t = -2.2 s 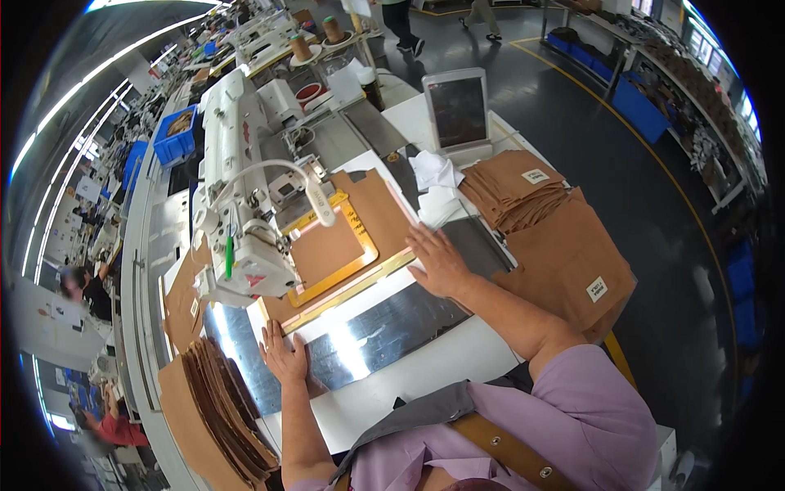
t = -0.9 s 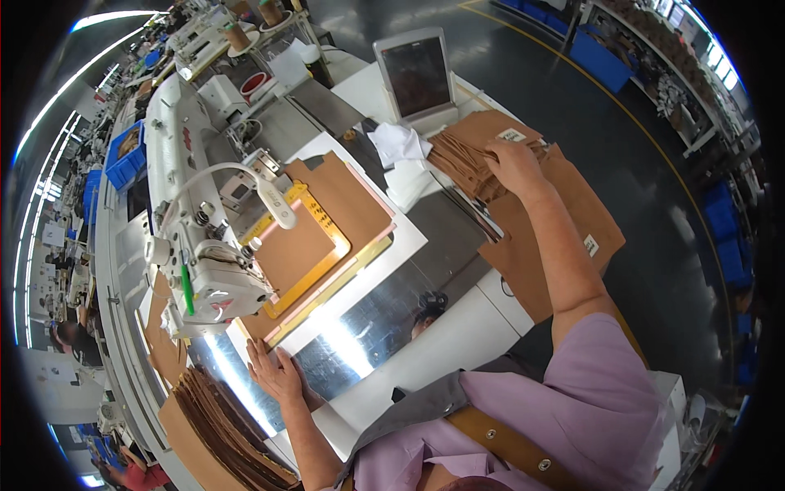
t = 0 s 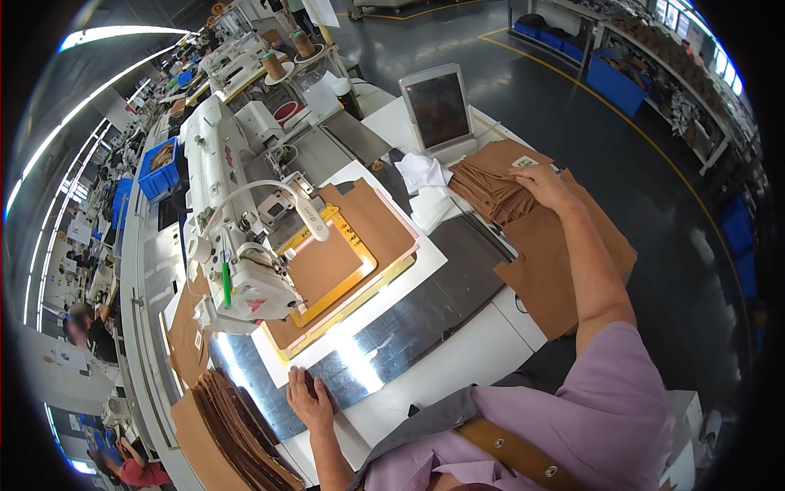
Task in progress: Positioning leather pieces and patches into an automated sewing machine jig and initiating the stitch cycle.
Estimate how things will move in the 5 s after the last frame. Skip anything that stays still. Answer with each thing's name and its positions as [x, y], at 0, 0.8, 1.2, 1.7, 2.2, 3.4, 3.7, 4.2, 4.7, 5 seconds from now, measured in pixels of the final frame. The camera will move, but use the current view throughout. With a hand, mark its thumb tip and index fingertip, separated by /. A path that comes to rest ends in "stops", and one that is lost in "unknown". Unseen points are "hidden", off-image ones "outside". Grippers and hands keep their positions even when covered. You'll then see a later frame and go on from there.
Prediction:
small brown patch with white label: [510, 161] [399, 356] [376, 344] [351, 276] [332, 269] stops
left hand: [317, 381]/[302, 369] [373, 347]/[359, 330] [338, 333]/[343, 327] [274, 311]/[274, 311] [300, 266]/[295, 260] [290, 273]/[283, 273] [287, 270]/[281, 270] [289, 271]/[283, 268] [300, 281]/[289, 266] [298, 295]/[288, 281]
right hand: [518, 180]/[513, 175] [394, 388]/[383, 375] [377, 318]/[380, 314] [339, 246]/[339, 243] [328, 245]/[325, 241] [342, 223]/[345, 221] [343, 221]/[344, 220] [341, 221]/[341, 216] [320, 276]/[310, 258] [309, 287]/[300, 267]

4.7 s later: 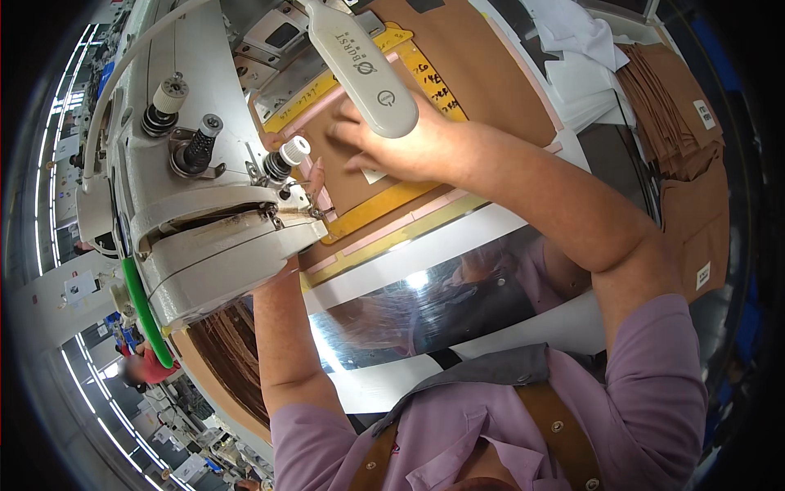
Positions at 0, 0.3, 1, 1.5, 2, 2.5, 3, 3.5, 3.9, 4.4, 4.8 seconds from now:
small brown patch with white label: [370, 147] [370, 146] [368, 148] [376, 143] [377, 141] [375, 140] [375, 137] [377, 136] [380, 149] [391, 175] [402, 197]
left hand: [320, 162]/[300, 140] [316, 183]/[300, 163] [305, 225]/[291, 208] [361, 230]/[341, 207] [371, 227]/[346, 205] [392, 228]/[344, 202] [394, 224]/[347, 196] [391, 223]/[346, 195] [383, 242]/[348, 213] [394, 274]/[361, 242] [400, 296]/[375, 263]
right hand: [356, 158]/[338, 126] [336, 174]/[321, 139] [332, 180]/[310, 135] [335, 177]/[310, 133] [341, 185]/[314, 135] [340, 184]/[314, 136] [337, 179]/[314, 130] [335, 177]/[313, 132] [337, 174]/[317, 143] [348, 190]/[334, 166] [365, 213]/[344, 191]

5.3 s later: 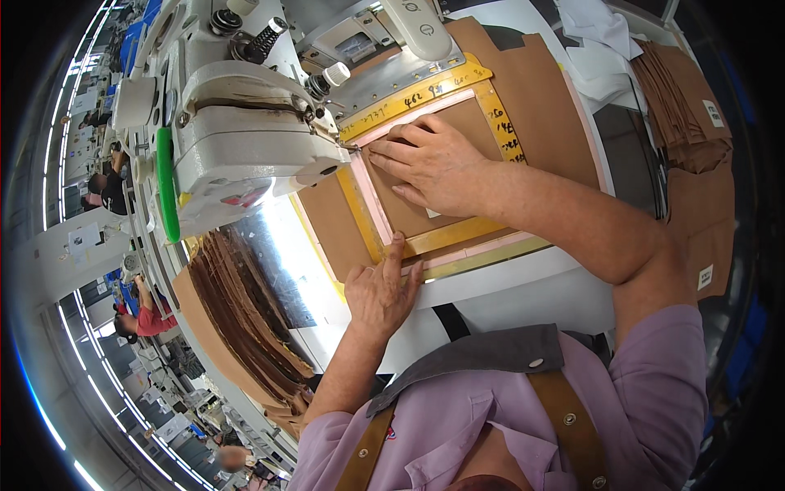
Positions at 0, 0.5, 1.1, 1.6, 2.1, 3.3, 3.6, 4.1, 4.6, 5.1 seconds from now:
small brown patch with white label: [429, 169] [426, 175] [434, 174] [431, 173] [416, 178] [361, 201] [351, 205] [340, 211] stops
left hand: [414, 265]/[397, 232] [408, 199]/[382, 160] [419, 197]/[397, 154] [419, 201]/[396, 157] [405, 210]/[382, 164] [380, 213]/[342, 165] [373, 212]/[336, 170] [380, 199]/[371, 158] [389, 203]/[372, 157] [387, 206]/[375, 164]
right hand: [395, 187]/[376, 155] [442, 191]/[430, 148] [446, 185]/[439, 138] [456, 183]/[447, 133] [445, 187]/[433, 135] [405, 206]/[397, 151] [396, 209]/[385, 163] [397, 209]/[379, 168] [412, 246]/[405, 228] [420, 250]/[416, 237]

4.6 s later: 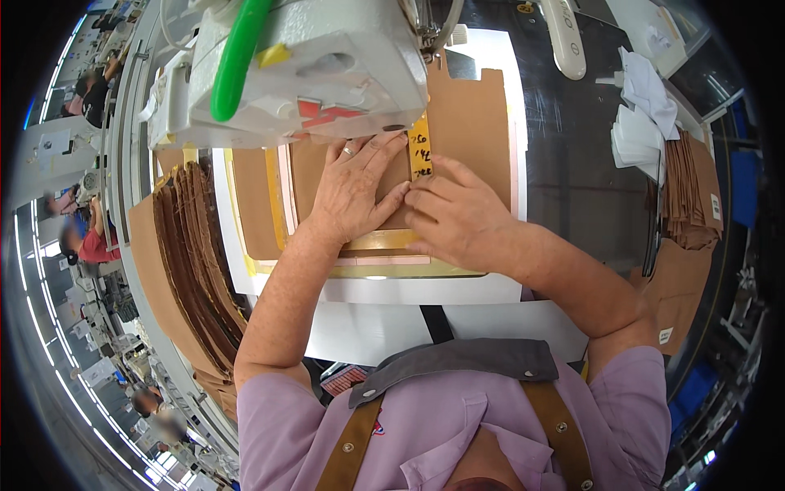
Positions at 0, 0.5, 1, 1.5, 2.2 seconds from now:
small brown patch with white label: [348, 182] [350, 182] [352, 175] [348, 164] [342, 143]
left hand: [402, 187]/[401, 135] [401, 190]/[403, 143] [399, 183]/[403, 146] [395, 183]/[401, 139] [384, 183]/[392, 149]
right hand: [418, 238]/[418, 218] [425, 245]/[427, 230] [425, 240]/[424, 222] [423, 222]/[417, 198] [424, 169]/[416, 144]

